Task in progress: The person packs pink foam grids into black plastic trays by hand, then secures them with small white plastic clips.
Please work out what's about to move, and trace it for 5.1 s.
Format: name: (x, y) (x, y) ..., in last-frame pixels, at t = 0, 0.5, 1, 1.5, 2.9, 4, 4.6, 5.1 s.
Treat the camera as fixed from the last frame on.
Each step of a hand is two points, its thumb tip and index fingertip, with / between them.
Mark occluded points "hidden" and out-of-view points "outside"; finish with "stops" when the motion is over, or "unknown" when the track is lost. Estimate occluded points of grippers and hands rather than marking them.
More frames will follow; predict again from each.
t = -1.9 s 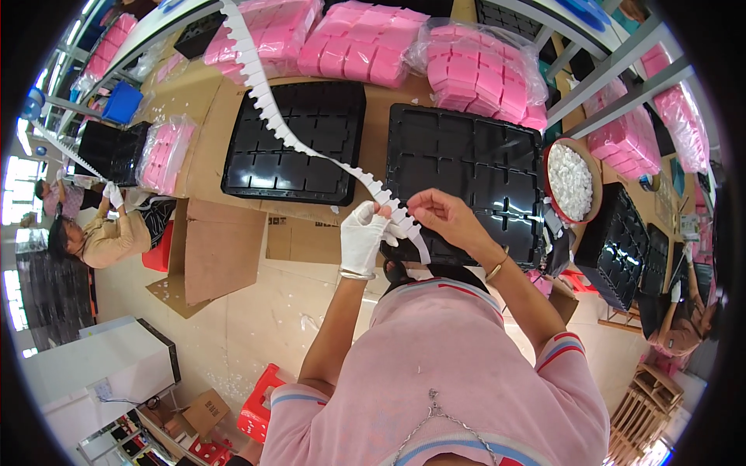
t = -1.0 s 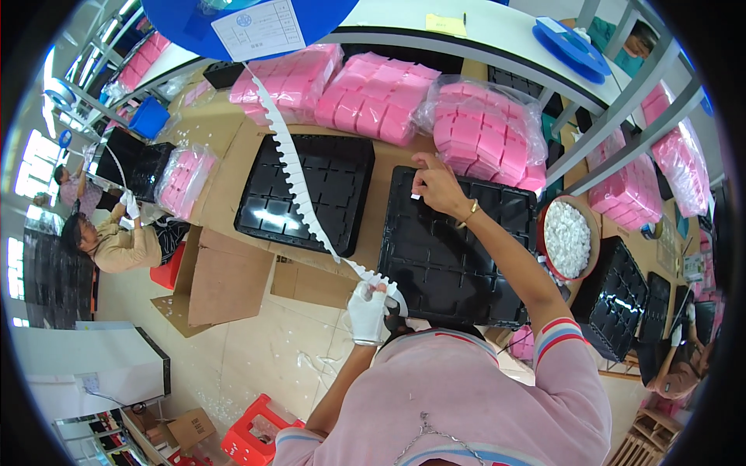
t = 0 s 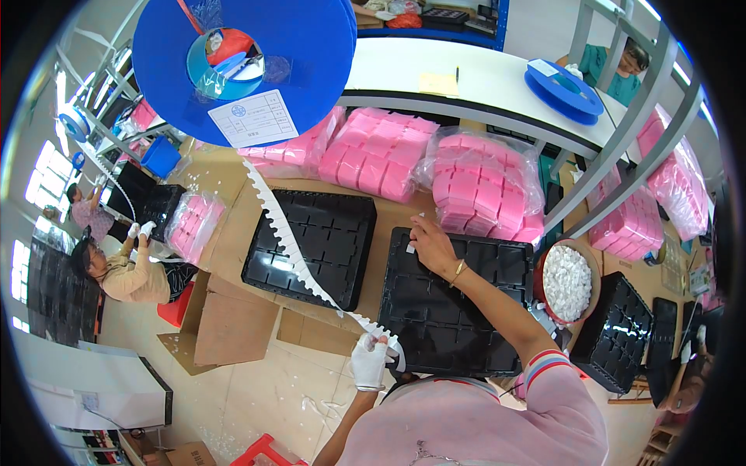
white notched strip of tabs: (298, 263) (309, 252) (314, 249) (316, 251) (307, 289) (336, 287) (346, 276) (264, 285)
small white tab: hidden hidden hidden hidden hidden hidden (410, 369) (509, 360)
left hand: (385, 335)/(383, 340) (389, 338)/(387, 343) (392, 335)/(389, 341) (394, 335)/(390, 340) (371, 377)/(372, 376) (378, 354)/(375, 362) (405, 365)/(404, 366) (366, 380)/(364, 378)
right hand: (414, 243)/(415, 235) (418, 245)/(417, 240) (417, 245)/(418, 242) (417, 246)/(415, 242) (411, 346)/(408, 344) (400, 358)/(406, 354) (414, 364)/(414, 359) (514, 356)/(516, 353)

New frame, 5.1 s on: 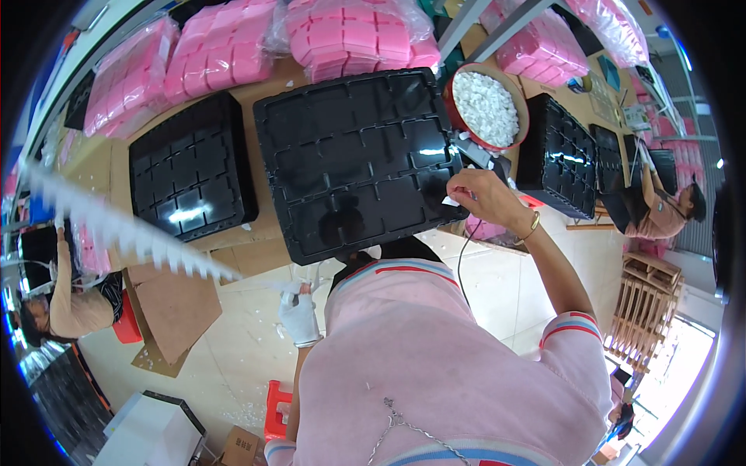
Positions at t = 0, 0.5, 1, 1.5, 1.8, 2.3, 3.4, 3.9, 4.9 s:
white notched strip of tabs: (157, 247) (212, 197) (242, 181) (236, 185) (247, 172) (280, 152) (283, 146) (186, 183) (138, 177)
small white tab: hidden hidden hidden hidden hidden hidden hidden (378, 169) (410, 90)
left hand: (306, 286)/(304, 284) (319, 289)/(313, 283) (331, 253)/(323, 248) (331, 260)/(323, 253) (333, 250)/(326, 244) (337, 247)/(329, 239) (359, 230)/(350, 222) (303, 244)/(300, 240) (269, 268)/(265, 263)
right hand: (454, 196)/(456, 191) (449, 190)/(450, 187) (447, 198)/(447, 194) (460, 207)/(462, 203) (452, 196)/(451, 194) (449, 199)/(450, 195) (378, 216)/(374, 208) (390, 166)/(391, 157) (414, 89)/(412, 83)

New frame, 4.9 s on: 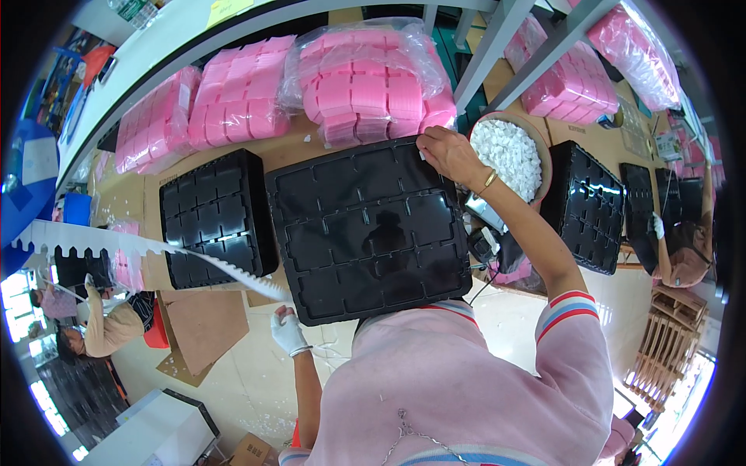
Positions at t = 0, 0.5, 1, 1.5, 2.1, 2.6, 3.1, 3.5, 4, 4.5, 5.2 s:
white notched strip of tabs: (163, 248) (172, 312) (163, 265) stops
pink foam grid sheet: hidden hidden (392, 91) (339, 90) (354, 108) (358, 193) (365, 232) (369, 237) (372, 234) (369, 231) (367, 227)
small white tab: (422, 154) (443, 170) hidden hidden hidden hidden hidden hidden hidden hidden hidden
left hand: (288, 311)/(284, 306) (280, 302)/(279, 292) (329, 107)/(329, 103) (278, 110)/(274, 110) (273, 131)/(267, 134) (303, 243)/(280, 230) (317, 289)/(300, 273) (318, 295)/(302, 279) (320, 289)/(310, 273) (352, 217)/(331, 190) (318, 206)/(295, 184)
right hand: (426, 153)/(424, 146) (454, 167)/(450, 164) (448, 122)/(447, 116) (395, 95)/(395, 91) (417, 133)/(416, 129) (438, 227)/(439, 219) (447, 267)/(449, 256) (455, 268)/(455, 259) (463, 260)/(461, 253) (393, 203)/(407, 170) (392, 187)/(413, 157)

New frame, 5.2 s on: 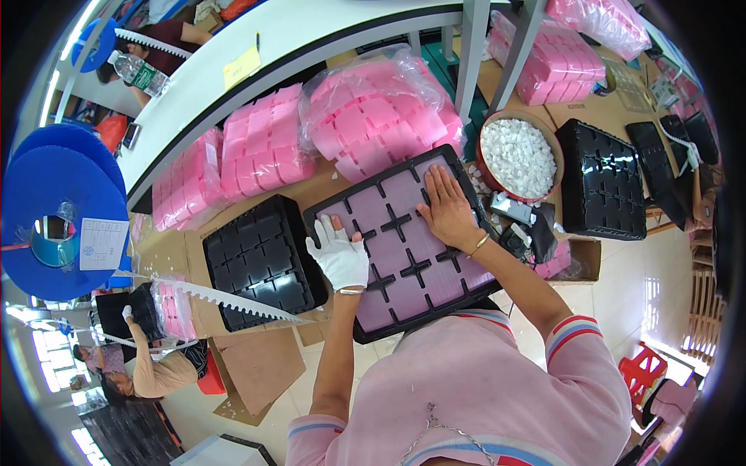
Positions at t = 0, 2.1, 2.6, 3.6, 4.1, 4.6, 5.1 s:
left hand: (356, 235)/(330, 218) (378, 339)/(381, 318) (400, 328)/(390, 302) (396, 326)/(392, 301) (402, 328)/(396, 305) (413, 305)/(411, 299) (412, 305)/(413, 299)
right hand: (419, 204)/(431, 173) (478, 298)/(480, 269) (489, 293)/(485, 280) (485, 272)/(486, 264) (473, 284)/(474, 275) (451, 284)/(450, 278) (470, 267)/(468, 259)

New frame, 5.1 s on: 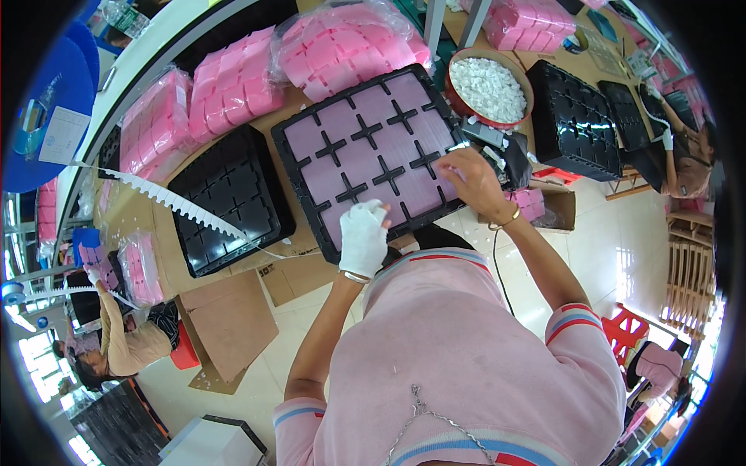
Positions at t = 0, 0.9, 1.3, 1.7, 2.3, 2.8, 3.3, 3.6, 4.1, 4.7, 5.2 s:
white notched strip of tabs: (181, 205) (181, 205) (181, 205) (181, 205) (181, 205) (173, 210) (165, 221) (127, 252) (173, 234) (218, 190) (199, 206)
black plastic tray: (374, 158) (364, 145) (195, 141) (238, 158) (224, 198) stops
pink foam grid sheet: (374, 158) (355, 140) hidden hidden hidden hidden hidden hidden hidden hidden hidden
small white tab: hidden hidden hidden hidden hidden hidden hidden hidden hidden (368, 214) (332, 165)
left hand: (387, 221)/(387, 213) (382, 219)/(392, 173) (226, 198)/(190, 199) (223, 198)/(210, 202) (224, 247)/(215, 262) (224, 248)/(212, 267) (314, 262)/(294, 258) (348, 297)/(355, 292) (348, 260)/(351, 249) (333, 204)/(342, 204) (328, 233)/(328, 233)
right hand: (446, 175)/(443, 166) (509, 121)/(482, 86) (326, 204)/(309, 156) (302, 202)/(290, 169) (288, 229)/(266, 214) (293, 232)/(270, 216) (256, 270)/(252, 266) (274, 248)/(275, 261) (285, 209)/(289, 222) (370, 210)/(371, 207) (341, 162)/(341, 155)

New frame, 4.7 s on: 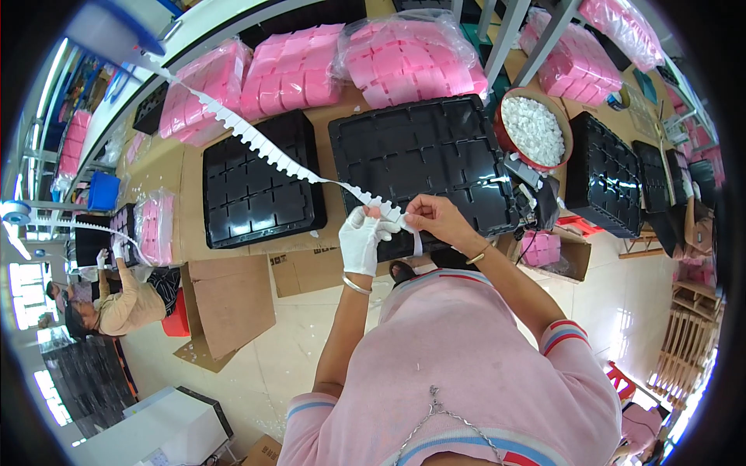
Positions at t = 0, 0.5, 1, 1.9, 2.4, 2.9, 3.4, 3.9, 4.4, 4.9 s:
white notched strip of tabs: (280, 161) (262, 169) (220, 215) (291, 146) (245, 183) (267, 178) (250, 218) (266, 195) (250, 220) (262, 195)
small white tab: (406, 223) (383, 169) (355, 139) (354, 135) stops
left hand: (375, 205)/(382, 208) (362, 233)/(361, 233) (379, 277)/(380, 280) (387, 255)/(387, 255) (370, 247)/(366, 243) (365, 258)/(373, 263) (371, 290)/(374, 293) (378, 270)/(380, 267) (391, 255)/(392, 251) (378, 279)/(376, 279)
right hand: (407, 219)/(409, 217) (390, 167)/(392, 161) (358, 135)/(357, 132) (352, 135)/(356, 122) (374, 229)/(372, 223) (386, 244)/(391, 241) (383, 231)/(386, 230) (379, 229)/(379, 217) (406, 256)/(410, 251) (510, 223)/(513, 220)

